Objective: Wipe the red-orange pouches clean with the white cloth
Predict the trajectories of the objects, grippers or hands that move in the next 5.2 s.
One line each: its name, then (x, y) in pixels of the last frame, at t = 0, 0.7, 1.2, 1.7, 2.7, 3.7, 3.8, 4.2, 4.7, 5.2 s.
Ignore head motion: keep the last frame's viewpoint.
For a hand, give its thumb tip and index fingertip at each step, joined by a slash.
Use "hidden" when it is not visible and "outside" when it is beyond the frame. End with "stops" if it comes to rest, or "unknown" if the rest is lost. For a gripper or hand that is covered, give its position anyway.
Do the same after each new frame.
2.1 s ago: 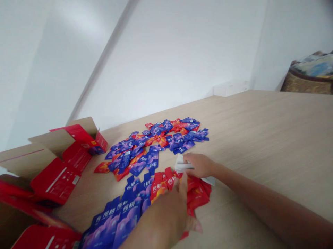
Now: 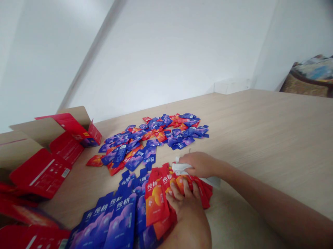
white cloth: (181, 167) (183, 159) (181, 158) (180, 159) (177, 169) (163, 181) (164, 189) (159, 191) (163, 173) (164, 172)
left hand: (189, 198)/(194, 183) (189, 195)/(194, 183) (194, 196)/(193, 183) (195, 198)/(193, 184) (192, 196)/(193, 182) (194, 199)/(193, 186) (193, 199)/(191, 187) (190, 200)/(187, 189) (195, 200)/(194, 186) (197, 198)/(195, 185)
right hand: (187, 171)/(181, 167) (188, 163)/(184, 160) (184, 163)/(182, 159) (183, 165)/(179, 160) (184, 173)/(177, 169) (172, 182)/(167, 183) (172, 185)/(167, 186) (168, 186)/(162, 186) (171, 176)/(164, 174) (172, 174)/(166, 172)

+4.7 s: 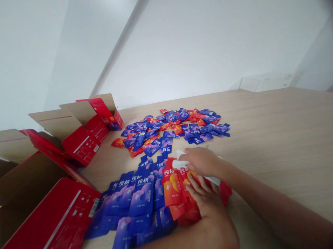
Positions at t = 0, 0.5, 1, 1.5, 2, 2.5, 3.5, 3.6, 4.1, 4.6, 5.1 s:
white cloth: (181, 162) (181, 161) (181, 168) (183, 172) (181, 172) (181, 172) (183, 172) (181, 164) (193, 162) (201, 158) (202, 158)
left hand: (210, 193)/(209, 180) (212, 192)/(210, 179) (208, 193)/(208, 180) (207, 193)/(209, 180) (208, 192)/(207, 181) (207, 192)/(206, 181) (209, 191)/(208, 181) (209, 189)/(208, 179) (208, 188)/(208, 179) (206, 189)/(207, 178) (205, 189)/(207, 179)
right hand: (188, 166)/(180, 163) (189, 164)/(183, 162) (189, 170)/(185, 170) (191, 171)/(187, 171) (190, 173)/(185, 173) (189, 172)/(185, 172) (192, 171)/(189, 170) (190, 166)/(186, 165) (202, 164)/(195, 162) (210, 164)/(201, 158) (210, 163)/(203, 158)

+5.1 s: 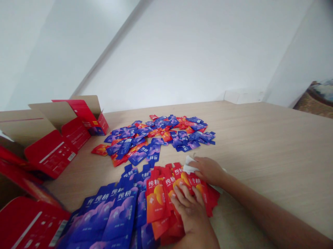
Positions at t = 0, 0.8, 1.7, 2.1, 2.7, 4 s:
white cloth: (189, 167) (192, 167) (191, 164) (186, 172) (188, 167) (187, 167)
right hand: (197, 173)/(190, 168) (198, 175)/(192, 170) (197, 170)/(191, 166) (193, 178)/(187, 174) (194, 173)/(187, 169) (194, 175)/(185, 167)

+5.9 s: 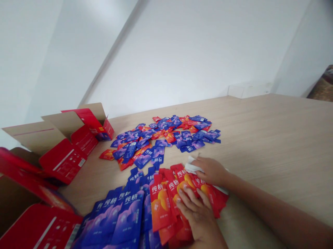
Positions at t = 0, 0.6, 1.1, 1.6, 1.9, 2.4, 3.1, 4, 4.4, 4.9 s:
white cloth: (192, 167) (193, 163) (194, 163) (192, 165) (188, 177) (189, 175) (189, 174) (192, 165) (192, 166) (190, 170)
right hand: (198, 173)/(192, 168) (198, 169)/(191, 162) (198, 169)/(192, 162) (198, 171)/(192, 165) (196, 180)/(188, 174) (197, 179)/(188, 172) (196, 180)/(189, 174) (199, 173)/(192, 166) (198, 171)/(194, 168) (196, 177)/(192, 172)

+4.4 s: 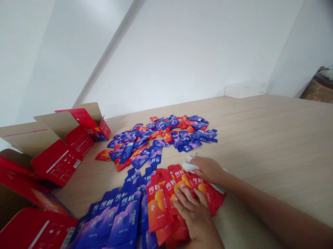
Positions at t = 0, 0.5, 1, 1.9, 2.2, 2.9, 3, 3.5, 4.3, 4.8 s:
white cloth: (189, 166) (187, 170) (187, 175) (188, 167) (189, 168) (190, 164) (188, 172) (189, 169) stops
right hand: (195, 171)/(191, 167) (193, 176)/(189, 172) (194, 180)/(190, 176) (196, 175)/(185, 169) (196, 173)/(187, 169) (197, 171)/(189, 166) (197, 178)/(188, 173) (197, 177)/(187, 171) (196, 173)/(191, 170) (197, 174)/(193, 172)

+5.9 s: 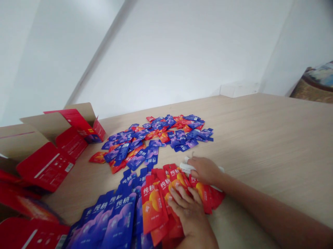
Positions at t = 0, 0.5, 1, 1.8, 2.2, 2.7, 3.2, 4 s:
white cloth: (186, 167) (184, 171) (187, 176) (189, 162) (183, 171) (183, 173) (182, 178) (186, 167)
right hand: (192, 171)/(189, 167) (191, 175)/(187, 171) (194, 181)/(189, 176) (195, 166)/(191, 162) (189, 175)/(187, 172) (189, 176)/(187, 173) (190, 179)/(186, 175) (191, 171)/(188, 167)

